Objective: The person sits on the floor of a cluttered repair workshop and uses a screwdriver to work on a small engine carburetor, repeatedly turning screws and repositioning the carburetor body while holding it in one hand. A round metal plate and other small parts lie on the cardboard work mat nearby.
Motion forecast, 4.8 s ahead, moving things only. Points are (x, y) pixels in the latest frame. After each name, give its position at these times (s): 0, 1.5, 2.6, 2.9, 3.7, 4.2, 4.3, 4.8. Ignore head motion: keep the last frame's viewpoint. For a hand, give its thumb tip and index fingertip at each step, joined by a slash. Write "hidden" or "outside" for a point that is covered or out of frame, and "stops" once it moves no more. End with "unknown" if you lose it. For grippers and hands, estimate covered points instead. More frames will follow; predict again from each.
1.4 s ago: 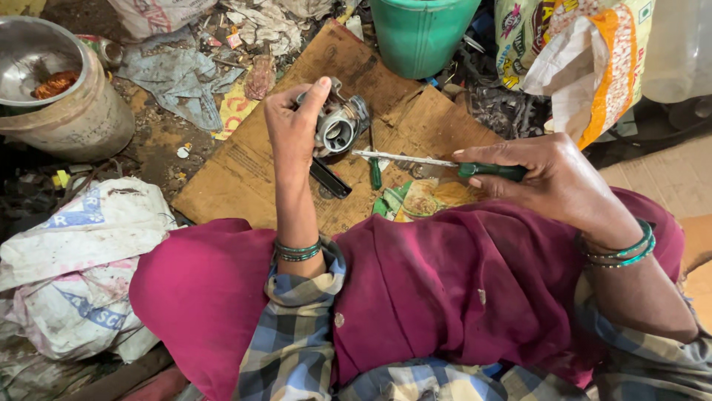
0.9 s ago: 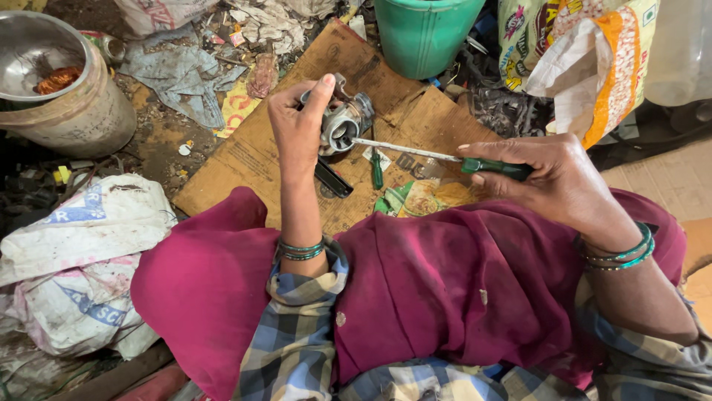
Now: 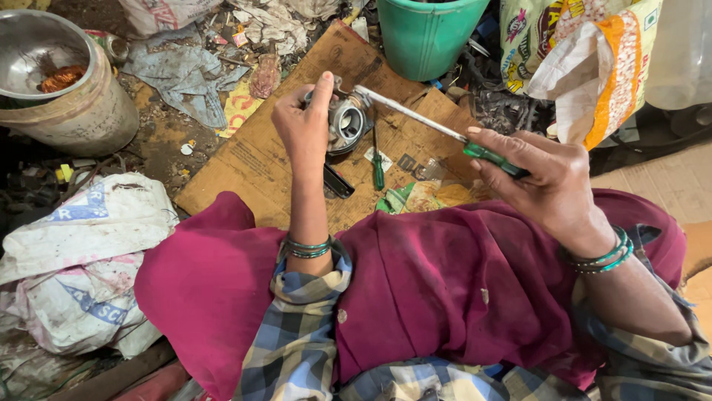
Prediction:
long green-handled screwdriver: (447, 131) (429, 129) (469, 143) (467, 129) (419, 137) (418, 140) (420, 144) (416, 151)
left hand: (325, 75)/(332, 93) (306, 71)/(323, 86) (309, 72)/(321, 95) (309, 69)/(323, 94) (310, 75)/(322, 87) stops
right hand: (477, 167)/(474, 128) (456, 168)/(451, 137) (462, 175)/(462, 144) (475, 161)/(479, 133) (445, 173)/(435, 142) (444, 173)/(434, 145) (448, 175)/(439, 147) (444, 182)/(433, 152)

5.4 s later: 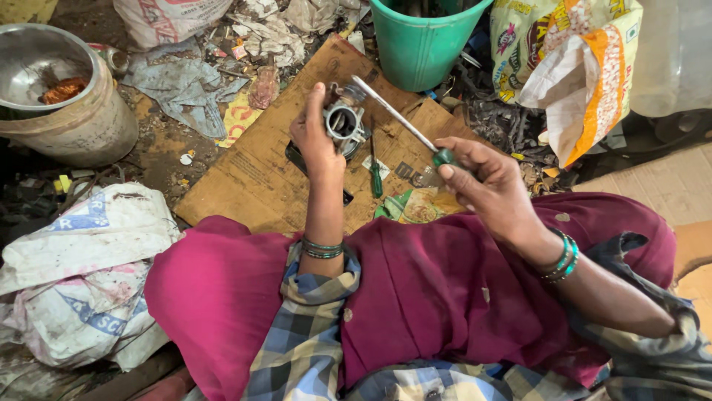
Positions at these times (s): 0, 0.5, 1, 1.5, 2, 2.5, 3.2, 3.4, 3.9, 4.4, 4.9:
small metal carburetor: (342, 117) (340, 117) (343, 117) (344, 122) (346, 125) (340, 122) (344, 123) (344, 123) (339, 123) (330, 128) (343, 129)
long green-handled screwdriver: (417, 134) (415, 150) (413, 159) (421, 173) (416, 164) (422, 158) (423, 158) (424, 152) (423, 157) (431, 155) (422, 168)
left hand: (315, 87)/(328, 92) (308, 86)/(324, 90) (312, 85)/(327, 94) (325, 89)/(328, 95) (320, 92)/(330, 100) (314, 89)/(327, 95) (316, 90)/(328, 108) (316, 89)/(330, 103) (315, 89)/(330, 90) (308, 96)/(323, 90) (327, 100)/(336, 95)
right hand: (445, 170)/(438, 146) (443, 184)/(440, 153) (437, 189)/(434, 156) (444, 205)/(433, 172) (439, 195)/(428, 164) (446, 189)/(441, 154) (446, 190)/(441, 156) (449, 187)/(447, 150) (452, 188)/(448, 152) (460, 183)/(461, 149) (449, 195)/(446, 162)

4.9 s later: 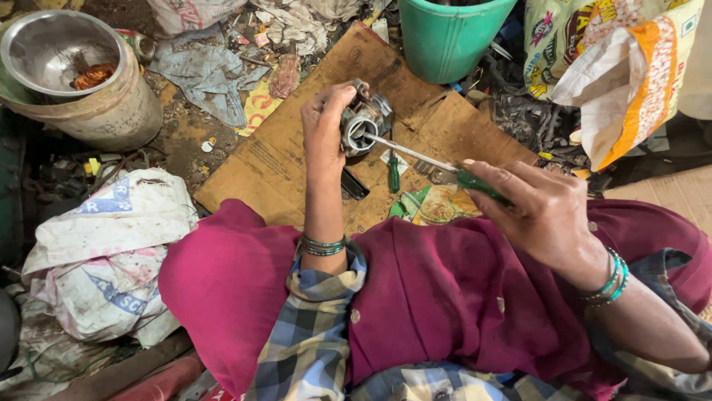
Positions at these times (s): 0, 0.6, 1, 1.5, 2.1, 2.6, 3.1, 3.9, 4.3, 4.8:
small metal carburetor: (363, 121) (365, 113) (371, 116) (363, 117) (358, 125) (352, 128) (345, 132) (337, 133) (336, 136) (354, 165)
long green-handled screwdriver: (443, 166) (443, 163) (481, 113) (475, 148) (469, 164) (442, 168) (443, 170) (446, 169) (460, 168) (482, 130)
left hand: (348, 91)/(358, 86) (338, 81)/(353, 81) (357, 90)/(381, 85) (345, 96)/(374, 90) (339, 93)/(375, 96) (331, 94)/(355, 90) (321, 98)/(349, 94) (323, 99)/(346, 101) (320, 94)/(347, 100) (340, 108)/(366, 138)
right hand: (471, 195)/(468, 161) (467, 186)/(470, 164) (505, 154)/(491, 142) (501, 178)/(505, 144) (491, 193)/(492, 157) (465, 198)/(459, 175) (464, 196)/(467, 168) (476, 194)/(478, 163) (486, 194)/(495, 160) (496, 178)/(502, 142)

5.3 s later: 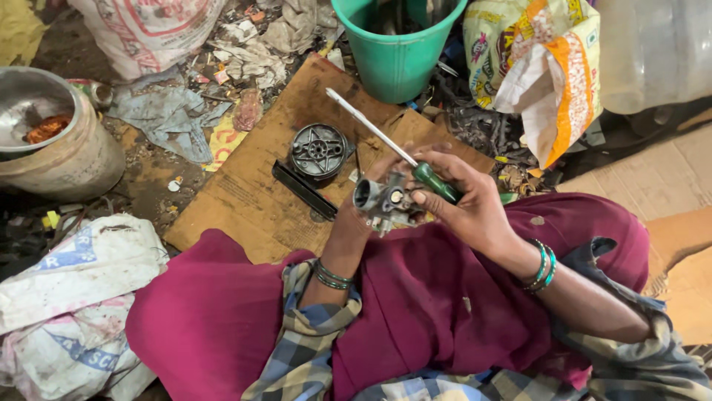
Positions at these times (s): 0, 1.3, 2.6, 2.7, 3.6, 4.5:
small metal carburetor: (387, 199) (390, 157) (316, 139) (316, 139) (318, 146) (319, 147)
long green-handled screwdriver: (400, 151) (432, 124) (417, 175) (417, 175) (405, 180) (401, 186)
left hand: (377, 184)/(405, 151) (372, 131)/(381, 128) (301, 115)/(299, 107) (302, 115)/(299, 108) (309, 118)/(308, 116) (321, 124)/(314, 124)
right hand: (416, 194)/(417, 154) (447, 159)/(440, 137) (443, 196)/(438, 167) (443, 196)/(438, 169) (421, 202)/(432, 178) (422, 208)/(413, 182)

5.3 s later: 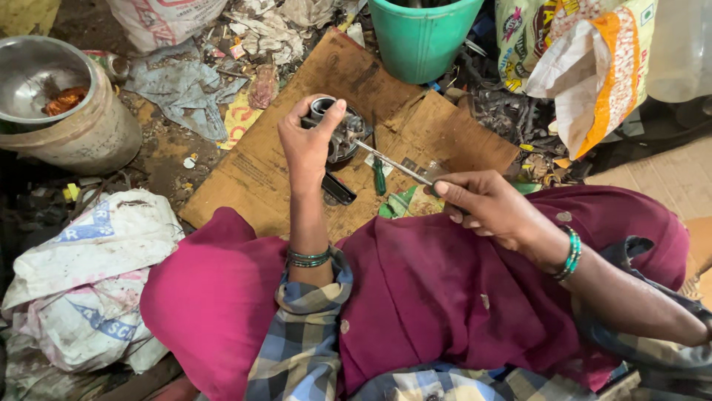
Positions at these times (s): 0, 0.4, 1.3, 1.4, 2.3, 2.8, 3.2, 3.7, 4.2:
small metal carburetor: (336, 128) (336, 126) (335, 122) (332, 121) (328, 120) (312, 128) (311, 130) (331, 120) (336, 122)
long green-handled screwdriver: (421, 178) (419, 173) (421, 168) (418, 169) (414, 169) (405, 172) (401, 180) (419, 169) (424, 168)
left hand: (339, 102)/(334, 103) (339, 101)/(333, 103) (331, 96)/(327, 95) (326, 94)/(322, 93) (324, 99)/(319, 96) (307, 113)/(297, 97) (304, 108)/(299, 107) (323, 97)/(318, 95) (336, 96)/(331, 95)
right hand: (441, 187)/(427, 191) (435, 200)/(433, 171) (436, 199)/(430, 167) (442, 199)/(437, 154) (442, 184)/(425, 176) (444, 184)/(428, 169) (421, 212)/(422, 179) (452, 184)/(440, 169) (464, 171)/(450, 153)

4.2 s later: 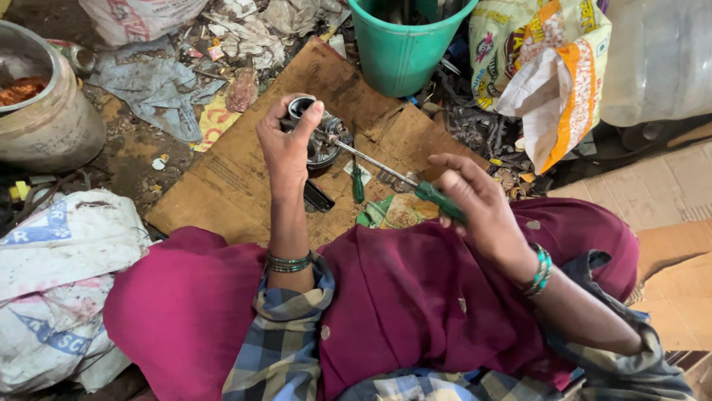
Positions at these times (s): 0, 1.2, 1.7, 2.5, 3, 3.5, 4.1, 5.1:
long green-handled screwdriver: (403, 178) (400, 176) (402, 173) (409, 170) (419, 154) (410, 161) (404, 179) (409, 167)
left hand: (318, 104)/(313, 103) (312, 104)/(308, 100) (321, 104)/(314, 102) (322, 102)/(315, 101) (298, 98)/(303, 95) (312, 103)/(316, 98) (302, 100)/(306, 98) (313, 103)/(314, 97)
right hand: (440, 182)/(427, 165) (420, 203)/(427, 176) (421, 196)/(444, 191) (429, 193)/(442, 176) (431, 183)/(442, 164) (428, 190)/(431, 160) (421, 202)/(421, 171) (429, 196)/(431, 164)

